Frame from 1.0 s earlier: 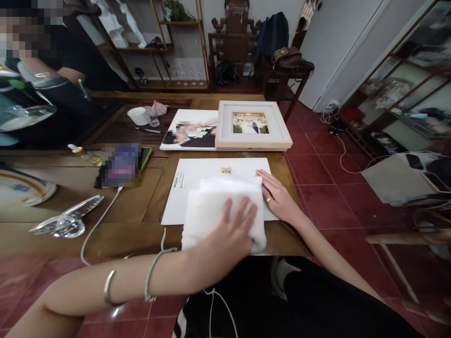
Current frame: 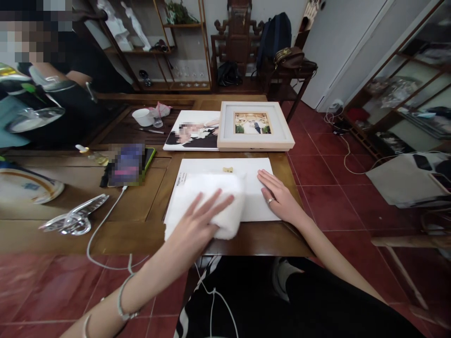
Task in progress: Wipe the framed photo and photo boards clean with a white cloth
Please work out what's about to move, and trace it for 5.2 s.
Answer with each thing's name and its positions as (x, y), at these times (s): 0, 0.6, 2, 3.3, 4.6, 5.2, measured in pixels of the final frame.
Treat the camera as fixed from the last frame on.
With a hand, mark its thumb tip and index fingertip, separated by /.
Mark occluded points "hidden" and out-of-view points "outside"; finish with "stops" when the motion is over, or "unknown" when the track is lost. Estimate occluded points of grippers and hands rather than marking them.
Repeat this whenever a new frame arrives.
white cloth: (206, 205) (181, 196) (174, 192) (177, 173) (192, 179) (183, 222)
left hand: (213, 225)/(210, 239) (189, 212)/(189, 228) (182, 209)/(180, 222) (194, 192)/(190, 201) (206, 199)/(209, 203) (192, 248)/(199, 253)

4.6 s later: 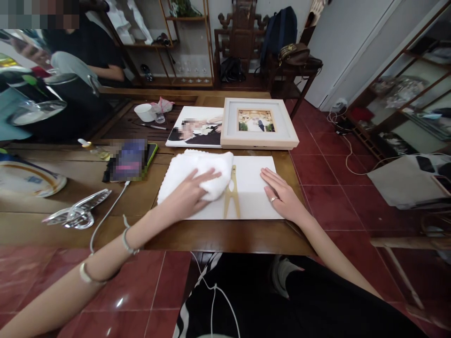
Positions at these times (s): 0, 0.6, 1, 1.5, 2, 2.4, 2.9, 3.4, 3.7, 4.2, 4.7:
white cloth: (195, 177) (186, 219) (195, 162) (187, 213) (191, 159) (185, 212) (193, 166) (232, 160) (230, 182) (230, 177) (233, 210)
left hand: (209, 197)/(212, 200) (195, 244)/(202, 250) (211, 178)/(212, 184) (196, 231)/(212, 231) (208, 175)/(202, 180) (196, 233)/(191, 247) (214, 171)/(194, 177) (255, 173)/(248, 175) (248, 203)/(249, 200) (246, 192)/(249, 191) (255, 230)/(253, 225)

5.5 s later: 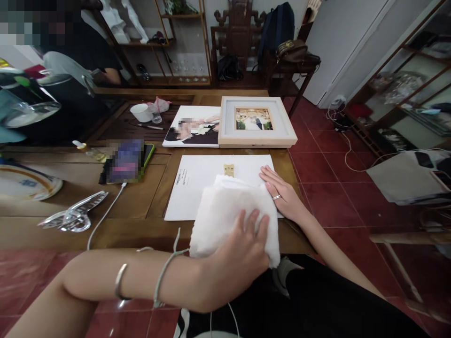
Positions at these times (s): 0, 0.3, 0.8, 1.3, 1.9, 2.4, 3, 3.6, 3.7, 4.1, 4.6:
white cloth: (235, 220) (227, 179) (249, 161) (226, 186) (219, 167) (216, 199) (204, 199) (193, 174) (192, 181) (189, 198) (190, 163)
left hand: (260, 251)/(259, 239) (248, 196)/(239, 198) (269, 169)/(263, 173) (248, 217)/(244, 209) (236, 181)/(236, 180) (228, 224)/(232, 223) (212, 228)/(217, 233) (208, 193)/(213, 196) (208, 204)/(213, 206) (200, 223)/(202, 233) (211, 179)/(205, 184)

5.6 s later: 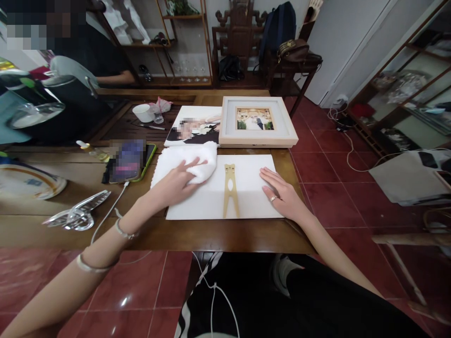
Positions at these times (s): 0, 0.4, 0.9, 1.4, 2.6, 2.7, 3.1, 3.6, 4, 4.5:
white cloth: (185, 165) (184, 220) (185, 164) (188, 163) (231, 217) (232, 222) (228, 173) (244, 215) (245, 191) (232, 191)
left hand: (205, 185)/(199, 191) (191, 251)/(187, 268) (203, 169)/(180, 172) (208, 165)/(185, 167) (252, 236)/(251, 229) (253, 245)/(252, 238) (248, 183)/(248, 180) (270, 235)/(271, 221) (269, 207)/(271, 196) (243, 211)/(239, 216)
right hand: (263, 188)/(256, 173) (263, 188)/(256, 174) (263, 188)/(255, 173) (263, 188)/(256, 173) (267, 186)/(256, 173) (268, 186)/(256, 173) (265, 186)/(257, 171) (270, 182)/(260, 168) (274, 181)/(266, 164) (264, 187)/(255, 173)

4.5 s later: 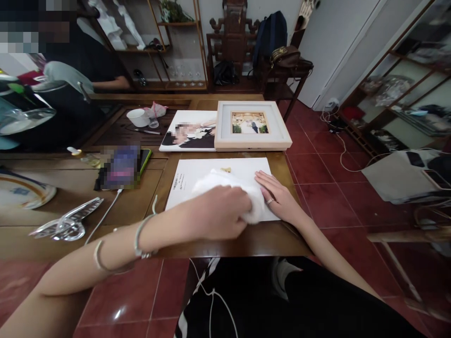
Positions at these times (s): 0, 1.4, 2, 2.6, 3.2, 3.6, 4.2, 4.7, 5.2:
white cloth: (228, 195) (226, 207) (224, 200) (217, 172) (216, 171) (192, 168) (188, 184) (184, 200) (183, 176)
left hand: (239, 214)/(235, 220) (244, 224)/(247, 218) (246, 223)/(247, 211) (233, 190)/(234, 188) (229, 187)/(233, 188) (201, 183)/(206, 186) (195, 205)/(207, 203) (197, 223)/(197, 225) (198, 195)/(198, 197)

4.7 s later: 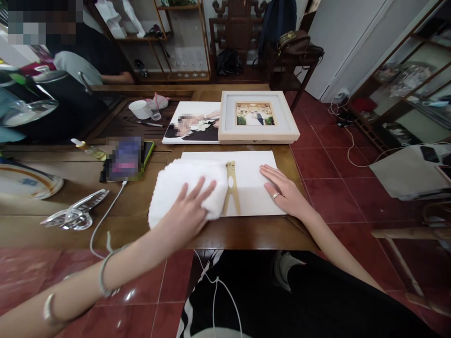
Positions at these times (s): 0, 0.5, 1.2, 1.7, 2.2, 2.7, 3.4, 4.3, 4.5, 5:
white cloth: (187, 192) (186, 169) (186, 220) (190, 159) (189, 211) (190, 167) (187, 188) (213, 153) (186, 157) (202, 156)
left hand: (201, 216)/(201, 218) (201, 188)/(202, 190) (195, 256)/(191, 261) (205, 180)/(204, 183) (204, 240)/(201, 246) (204, 189)/(204, 187) (185, 209)/(194, 217) (215, 162)/(218, 165) (189, 158)/(189, 163) (208, 165)/(213, 168)

